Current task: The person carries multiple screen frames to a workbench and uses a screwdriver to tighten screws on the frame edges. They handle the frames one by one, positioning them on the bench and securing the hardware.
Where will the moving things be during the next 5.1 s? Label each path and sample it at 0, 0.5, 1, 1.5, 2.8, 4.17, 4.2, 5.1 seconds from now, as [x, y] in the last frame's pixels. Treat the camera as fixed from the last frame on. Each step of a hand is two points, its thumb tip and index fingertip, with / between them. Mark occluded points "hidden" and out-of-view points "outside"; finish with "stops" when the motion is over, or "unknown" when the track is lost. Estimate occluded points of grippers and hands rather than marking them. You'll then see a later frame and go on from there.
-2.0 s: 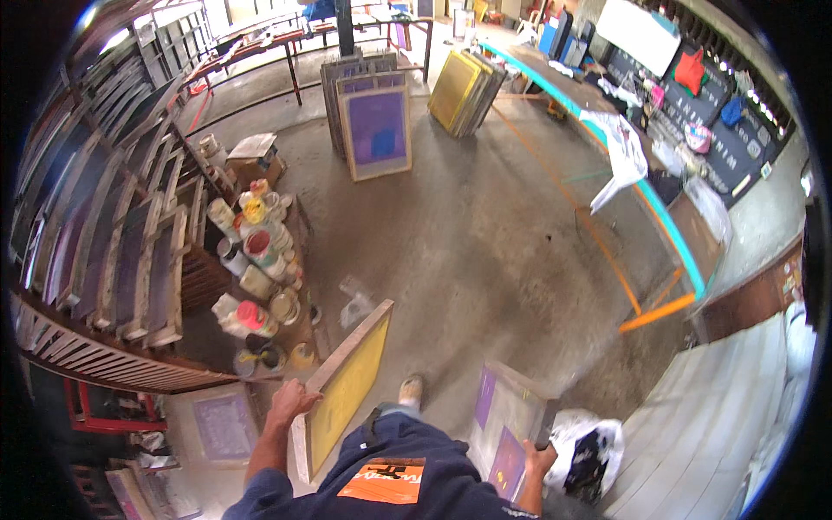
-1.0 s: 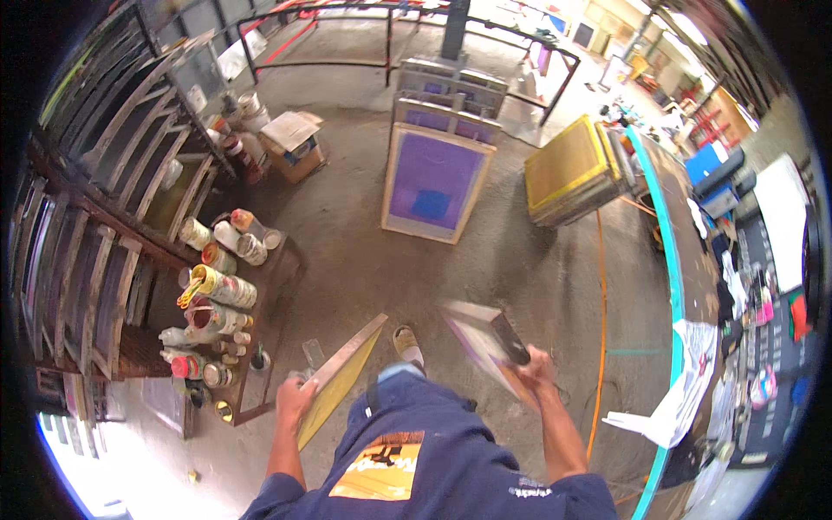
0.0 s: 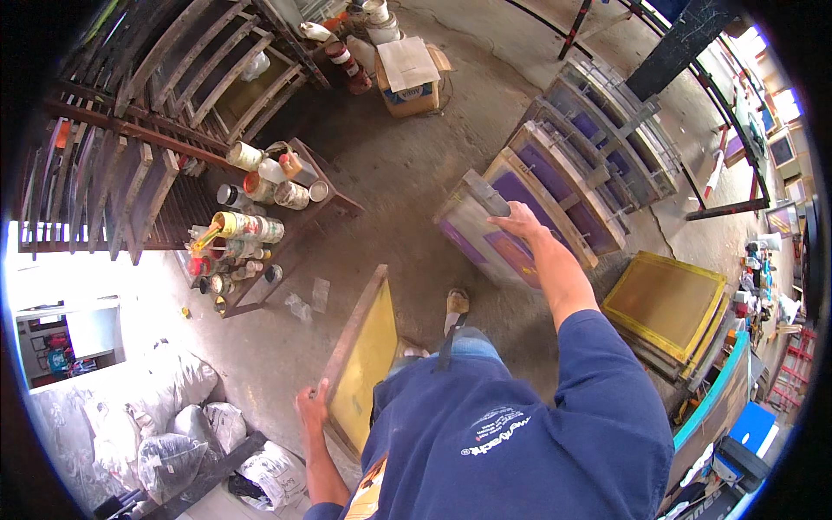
yellow mesh screen frame: [363, 360] [392, 373] [428, 434] [539, 447] [663, 350] [658, 328] [658, 328] hidden
grey screen frame with purple patches and yellow ink: [491, 237] [523, 235] [523, 235] [523, 235] [523, 235] [523, 235] [523, 235] hidden
left hand: [326, 382]/[315, 391] [364, 400]/[348, 403] [443, 439]/[418, 432] [552, 449]/[532, 441] [553, 344]/[540, 341] [506, 448]/[508, 450] [500, 450]/[503, 452] [376, 464]/[387, 460]
right hand: [490, 221]/[508, 207] [506, 236]/[520, 215] [461, 430]/[465, 399] [597, 386]/[594, 373] [663, 356]/[669, 351] [599, 314]/[598, 304] [584, 322]/[581, 313] [280, 368]/[281, 356]

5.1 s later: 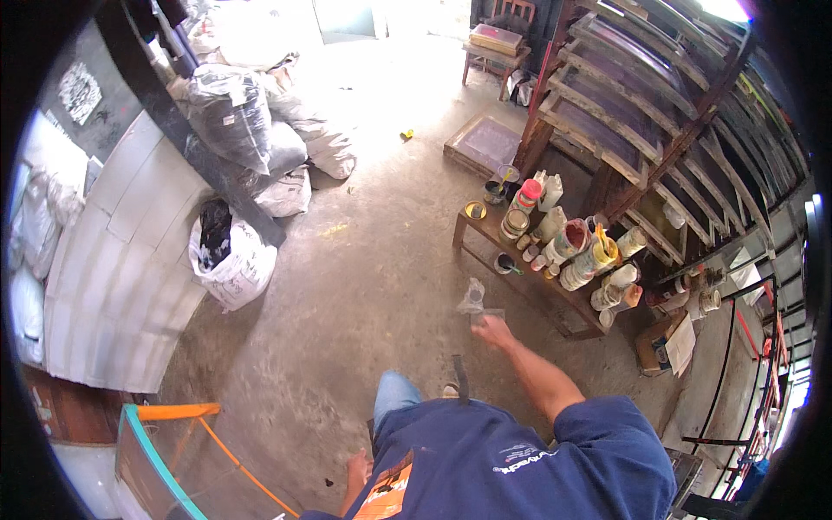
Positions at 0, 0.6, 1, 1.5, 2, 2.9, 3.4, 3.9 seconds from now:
left hand: [361, 446]/[365, 452] [291, 222]/[288, 233] [347, 140]/[345, 148] [344, 128]/[340, 136] [432, 44]/[430, 49] [461, 33]/[457, 35] stops
right hand: [473, 329]/[480, 324] [463, 283]/[470, 293] [457, 201]/[463, 209] [464, 124]/[468, 130] [464, 112]/[465, 117] [504, 48]/[505, 51] [495, 48]/[496, 52] [486, 52]/[485, 55]

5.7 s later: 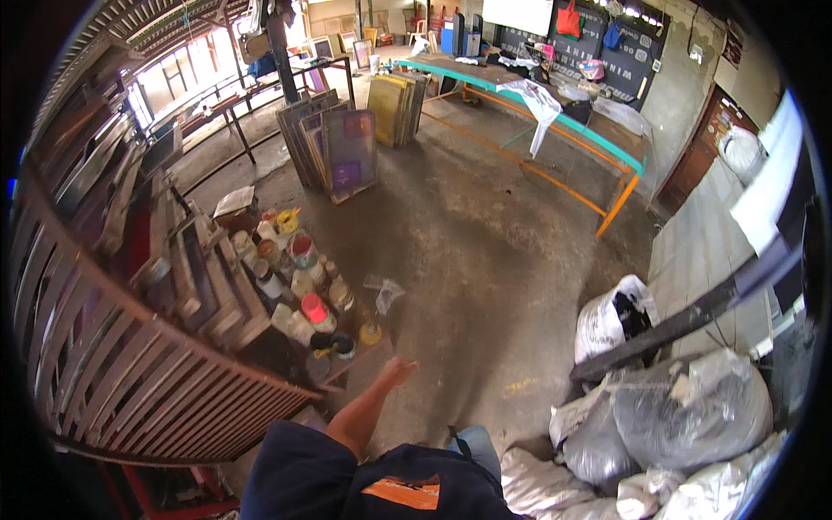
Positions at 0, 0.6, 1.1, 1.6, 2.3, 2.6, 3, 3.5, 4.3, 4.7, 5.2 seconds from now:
grey screen frame with purple patches and yellow ink: [350, 151] [350, 151] [350, 151] [350, 151] [341, 150] [360, 148] [372, 122] [352, 82] [326, 37] [305, 43] [298, 54]
left hand: [415, 366]/[412, 367] [370, 326]/[369, 337] [382, 170]/[375, 179] [383, 179]/[380, 188] [302, 123]/[300, 133] [321, 128]/[327, 131] [366, 113]/[367, 116] [359, 92]/[361, 93] [312, 55]/[315, 61] [290, 50]/[291, 56] [282, 53]/[280, 57]
right hand: [504, 496]/[503, 497] [537, 235]/[542, 235] [500, 240]/[504, 246] [464, 149]/[467, 151] [369, 111]/[368, 122] [380, 115]/[375, 119] [359, 89]/[361, 93] [350, 42]/[350, 48] [349, 18]/[342, 20] [335, 31]/[334, 33] [320, 41]/[323, 46]

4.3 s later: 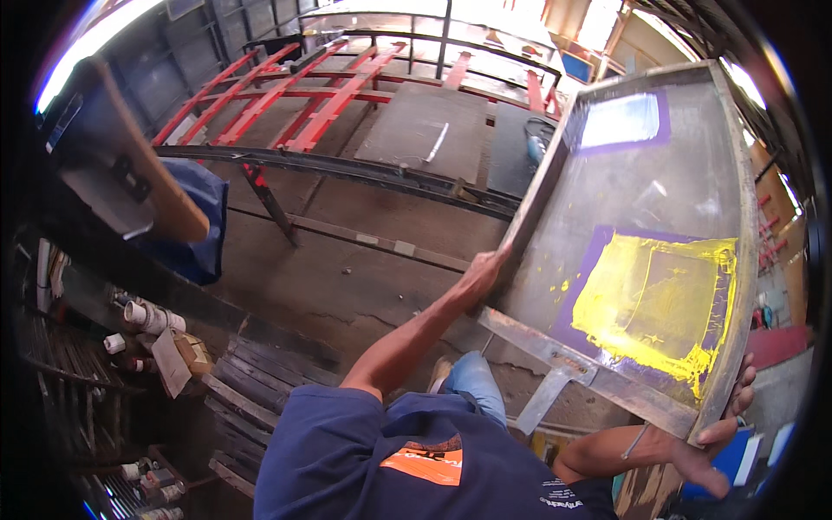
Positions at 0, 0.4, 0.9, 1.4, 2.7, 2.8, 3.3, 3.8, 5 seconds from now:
grey screen frame with purple patches and yellow ink: [630, 240] [556, 141] [506, 153] [490, 183] [487, 153] stops
left hand: [507, 252]/[502, 276] [450, 147]/[439, 171] [409, 127]/[399, 137] [397, 154]/[392, 172] [472, 179]/[451, 158] [548, 227]/[536, 194] [687, 401]/[688, 390] [716, 376]/[711, 373] [650, 266]/[643, 271]
right hand: [715, 490]/[725, 421] [677, 242]/[666, 227] [602, 207]/[599, 215] [564, 217]/[556, 229] [571, 350]/[574, 350] [563, 403]/[563, 407] [628, 456]/[623, 457] [636, 459]/[631, 463] [703, 237]/[701, 239]

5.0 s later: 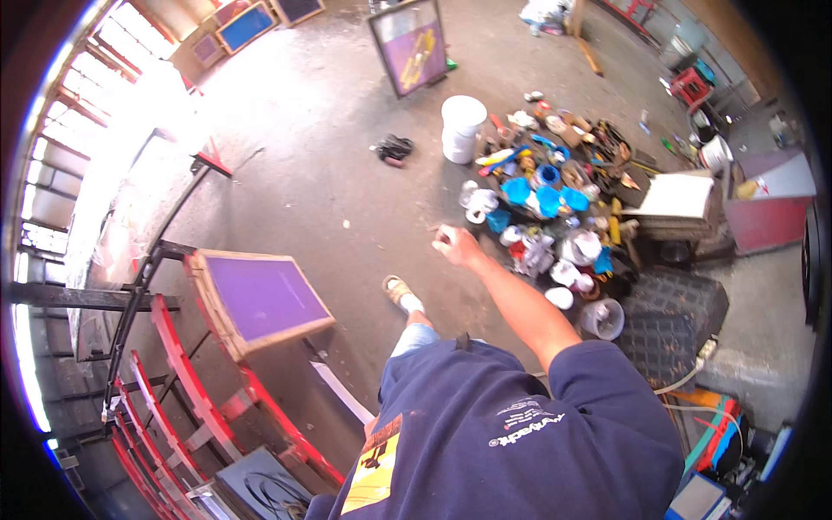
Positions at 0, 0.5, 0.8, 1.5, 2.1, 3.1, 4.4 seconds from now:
left hand: [381, 409]/[382, 412] [299, 226]/[305, 234] [346, 256]/[357, 269] [256, 219]/[264, 225] [234, 224]/[242, 225] [142, 173]/[150, 177] [123, 267]/[126, 270]
right hand: [435, 245]/[441, 241] [453, 196]/[455, 196] [411, 103]/[411, 103] [323, 112]/[327, 113] [226, 122]/[231, 122] [191, 122]/[192, 124] [98, 212]/[101, 212]

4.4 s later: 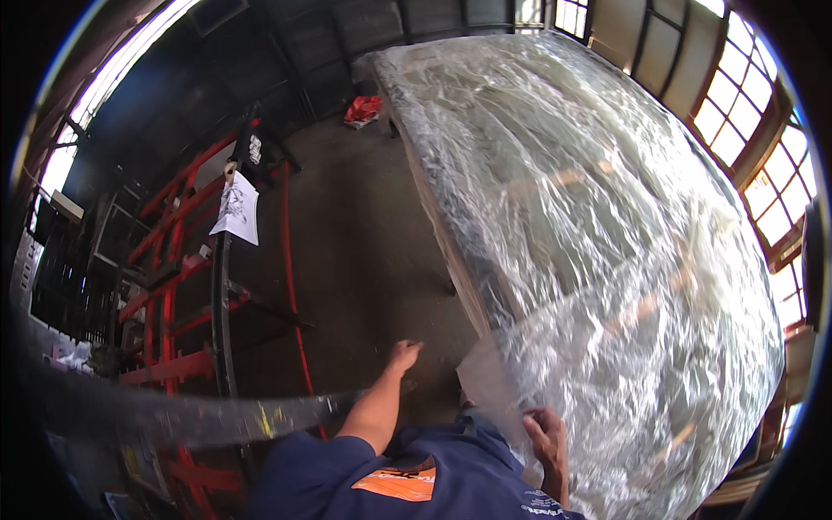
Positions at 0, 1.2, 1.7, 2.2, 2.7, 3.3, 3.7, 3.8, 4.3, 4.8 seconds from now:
large clear plastic sheet: [598, 247] [598, 247] [598, 247] [598, 247] [425, 86] [457, 88] [455, 94] [452, 90] [457, 100] [457, 100]
left hand: [419, 343]/[414, 346] [310, 183]/[314, 189] [357, 128]/[357, 134] [392, 112]/[397, 122] [366, 67]/[377, 73] [397, 50]/[404, 50] [392, 63]/[392, 68] [392, 66]/[392, 70] [393, 80]/[399, 79] [393, 81]/[397, 81]
right hand: [526, 419]/[527, 415] [401, 155]/[412, 160] [413, 146]/[414, 143] [390, 131]/[394, 132] [357, 115]/[365, 115] [422, 77]/[429, 78] [396, 92]/[400, 95] [392, 88]/[396, 92] [400, 92]/[405, 94] [385, 98]/[390, 99]

